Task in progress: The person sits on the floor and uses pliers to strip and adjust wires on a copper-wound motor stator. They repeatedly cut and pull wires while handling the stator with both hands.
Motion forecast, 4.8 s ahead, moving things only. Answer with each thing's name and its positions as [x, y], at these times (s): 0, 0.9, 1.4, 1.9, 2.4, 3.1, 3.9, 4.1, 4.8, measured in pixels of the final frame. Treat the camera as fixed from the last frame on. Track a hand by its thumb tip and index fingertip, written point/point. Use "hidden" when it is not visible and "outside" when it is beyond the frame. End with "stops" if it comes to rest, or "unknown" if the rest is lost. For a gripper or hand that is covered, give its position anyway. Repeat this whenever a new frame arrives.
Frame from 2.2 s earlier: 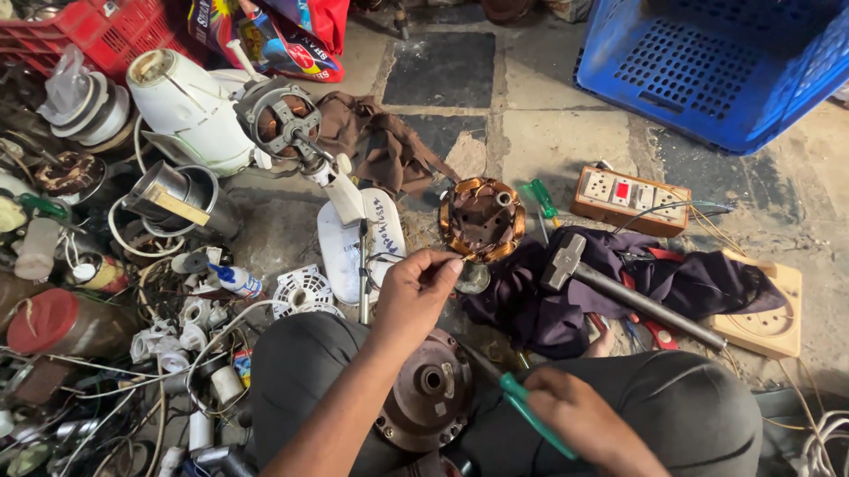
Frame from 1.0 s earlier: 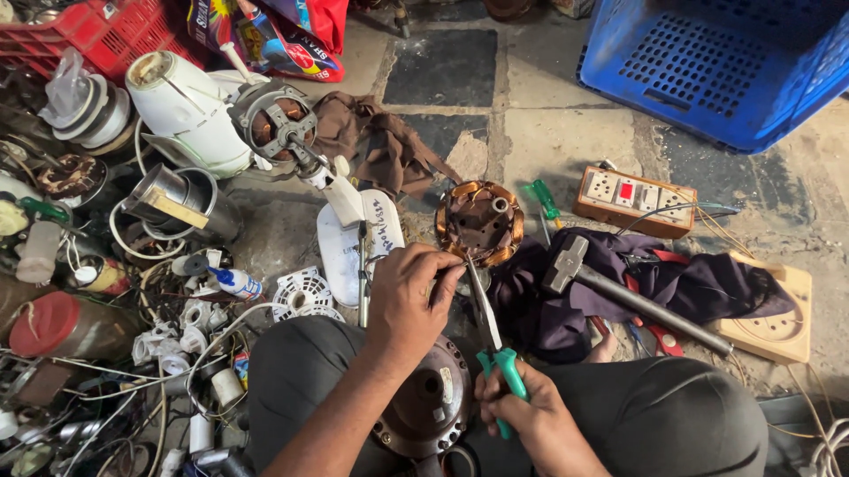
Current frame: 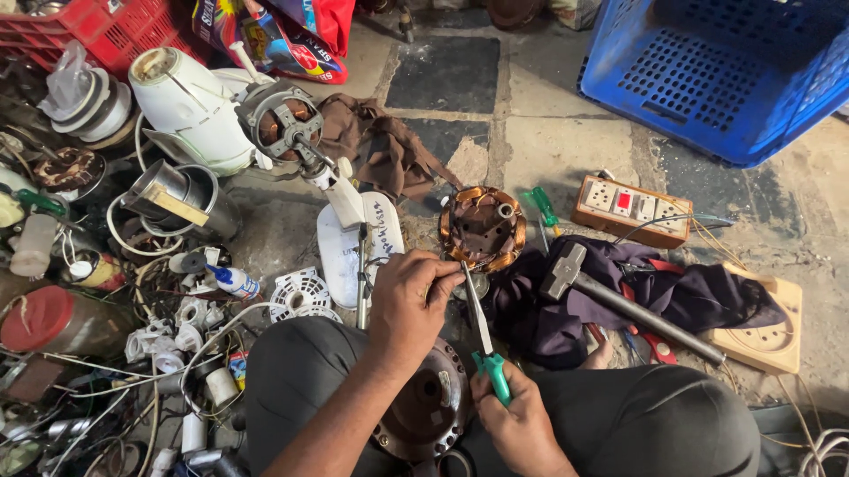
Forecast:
green-handled long-nose pliers: [486, 350] [505, 440] [488, 354] [481, 325] [480, 319] [550, 343] [484, 250] [490, 250] [569, 315]
left hand: [461, 275]/[452, 269] [444, 284]/[453, 284] [458, 302]/[453, 295] [461, 306]/[451, 297] [457, 304]/[454, 297] [438, 291]/[431, 258] [457, 269]/[453, 265] [465, 266]/[464, 258] [494, 259]/[500, 245]
right hand: [482, 402]/[479, 390] [512, 463]/[530, 452] [500, 420]/[472, 375] [488, 374]/[478, 359] [486, 374]/[470, 358] [523, 379]/[519, 362] [473, 273]/[481, 253] [478, 270]/[487, 252] [579, 357]/[581, 323]

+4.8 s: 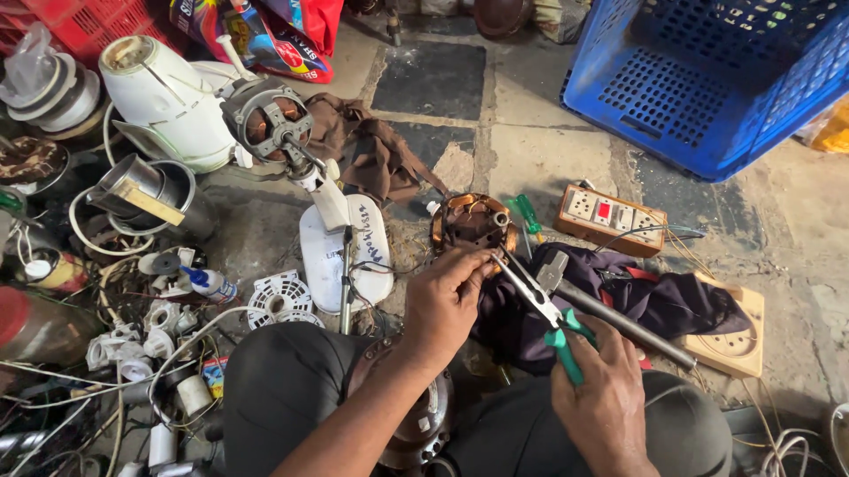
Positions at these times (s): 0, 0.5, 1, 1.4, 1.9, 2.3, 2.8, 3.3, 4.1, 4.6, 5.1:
green-handled long-nose pliers: [554, 322] [531, 342] [596, 319] [560, 339] [561, 336] [559, 337] [552, 338] [539, 332] [506, 352] [555, 329] [530, 325]
left hand: [484, 266]/[490, 252] [480, 270]/[488, 255] [488, 262]/[493, 243] [486, 260]/[487, 244] [469, 267]/[478, 240] [466, 259]/[467, 240] [479, 268]/[479, 257] [484, 271]/[483, 262] [484, 267]/[482, 259] [481, 268]/[480, 259] [475, 266]/[476, 259]
right hand: [563, 363]/[566, 330] [535, 393]/[527, 378] [569, 381]/[567, 357] [545, 380]/[536, 364] [549, 365]/[543, 360] [547, 361]/[538, 357] [530, 379]/[527, 369] [546, 372]/[546, 342] [523, 423]/[521, 409] [554, 374]/[545, 345] [536, 364]/[534, 330]

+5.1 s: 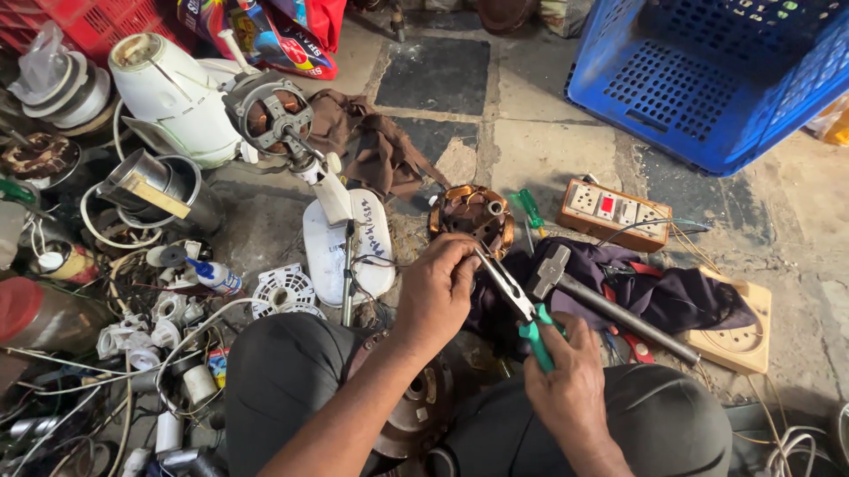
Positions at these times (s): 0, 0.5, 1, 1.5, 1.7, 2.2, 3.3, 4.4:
green-handled long-nose pliers: [529, 318] [527, 289] [518, 311] [525, 338] [524, 338] [527, 333] [514, 336] [527, 336]
left hand: [473, 258]/[474, 251] [476, 258]/[475, 251] [481, 259]/[478, 254] [488, 269]/[482, 257] [490, 267]/[484, 257] stops
right hand: [535, 357]/[533, 323] [540, 322]/[539, 302] [523, 355]/[506, 316] [524, 380]/[514, 361] [521, 387]/[519, 378] [524, 373]/[519, 362] [503, 388]/[494, 366] [517, 381]/[515, 355]

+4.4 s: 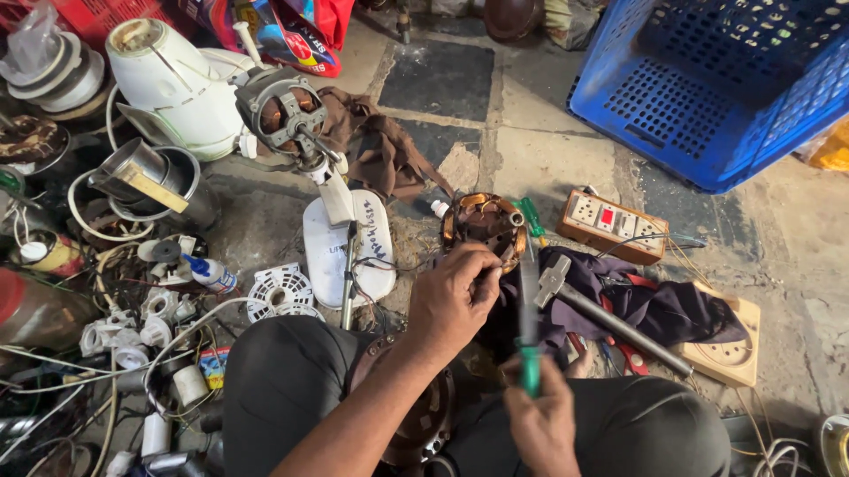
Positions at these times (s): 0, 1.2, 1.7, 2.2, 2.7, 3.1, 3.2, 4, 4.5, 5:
green-handled long-nose pliers: [528, 344] [528, 354] [531, 354] [535, 352] [529, 348] [531, 349] [538, 348] [457, 412] [457, 401] [457, 401]
left hand: [496, 270]/[492, 263] [494, 276]/[486, 268] [491, 277]/[487, 267] [492, 275]/[488, 266] [494, 268]/[488, 261] [496, 264]/[491, 254] [496, 264]/[491, 254] [480, 249]/[490, 244] [474, 248]/[476, 240] [472, 248]/[470, 248]
right hand: [516, 389]/[516, 364] [531, 399]/[532, 375] [537, 400]/[539, 371] [541, 398]/[539, 368] [527, 399]/[526, 384] [530, 412]/[522, 379] [535, 409]/[525, 372] [460, 439]/[470, 437] [481, 267]/[487, 244] [476, 266]/[485, 256]

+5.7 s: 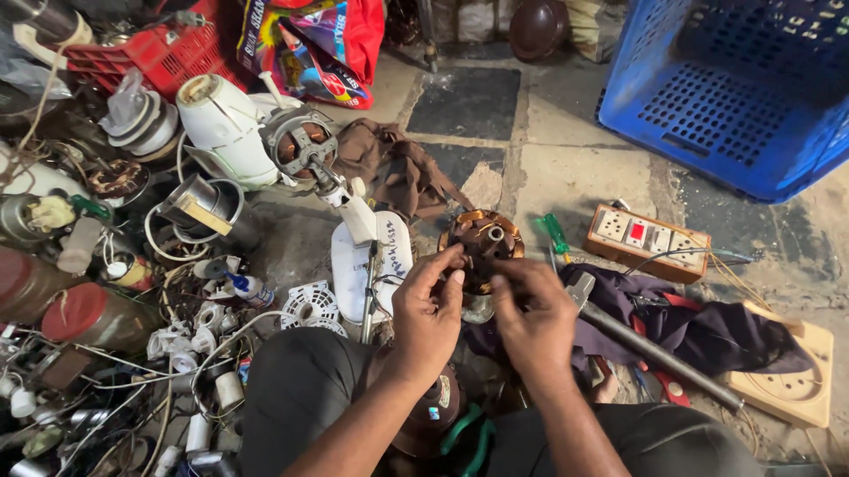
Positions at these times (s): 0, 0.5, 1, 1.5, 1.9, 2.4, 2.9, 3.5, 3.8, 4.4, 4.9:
red-handled wire stripper: [666, 303] [666, 303] [666, 303] [666, 303] [674, 301] [683, 299] [693, 296] [563, 373] [613, 381] [445, 336] [453, 325]
left hand: [460, 273]/[460, 248] [475, 271]/[467, 258] [412, 393]/[406, 362] [418, 389]/[416, 359] [432, 378]/[431, 363] [441, 374]/[440, 364] [452, 373]/[448, 361] [507, 364]/[526, 375] [505, 352]/[502, 355] [467, 258]/[464, 252] [460, 261]/[461, 253]
right hand: [501, 280]/[504, 267] [477, 397]/[485, 380] [493, 388]/[499, 376] [619, 342]/[625, 323] [633, 311]/[644, 308] [617, 319]/[645, 334] [691, 299]/[702, 293] [544, 385]/[529, 345] [567, 397]/[574, 351] [449, 350]/[401, 328] [449, 329]/[413, 319]

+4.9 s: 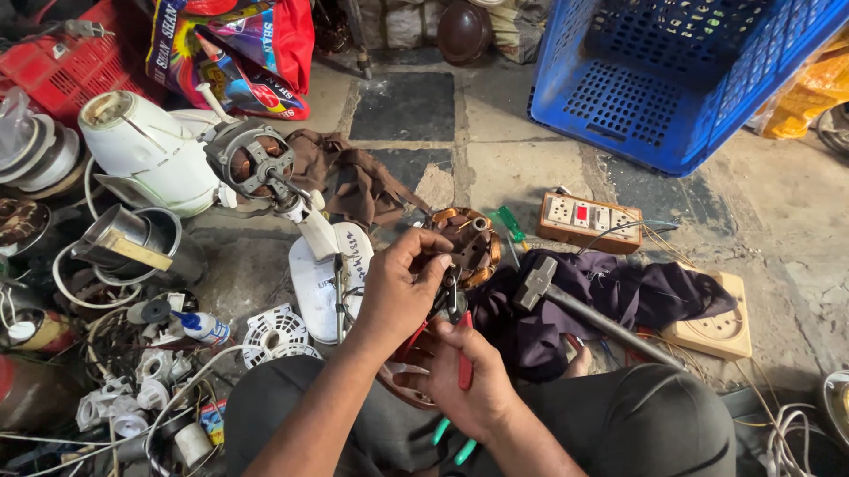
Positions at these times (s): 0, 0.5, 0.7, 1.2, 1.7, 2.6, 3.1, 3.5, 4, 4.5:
red-handled wire stripper: [448, 321] [448, 322] [449, 322] [442, 406] [519, 353] [519, 350] [519, 350] [519, 351] [518, 354] [522, 357]
left hand: [446, 258]/[446, 249] [449, 260]/[448, 252] [449, 262]/[447, 257] [387, 279]/[396, 276] [458, 276]/[446, 268] [459, 277]/[452, 273] [457, 272]/[444, 272] [422, 272]/[413, 266] [462, 290]/[446, 270] [465, 266]/[442, 254]
right hand: [449, 325]/[407, 322] [443, 330]/[422, 337] [446, 336]/[430, 339] [439, 435]/[430, 368] [526, 370]/[542, 308] [520, 371]/[538, 310] [519, 372]/[539, 311] [519, 372]/[539, 311] [519, 375]/[540, 318] [509, 372]/[542, 322]

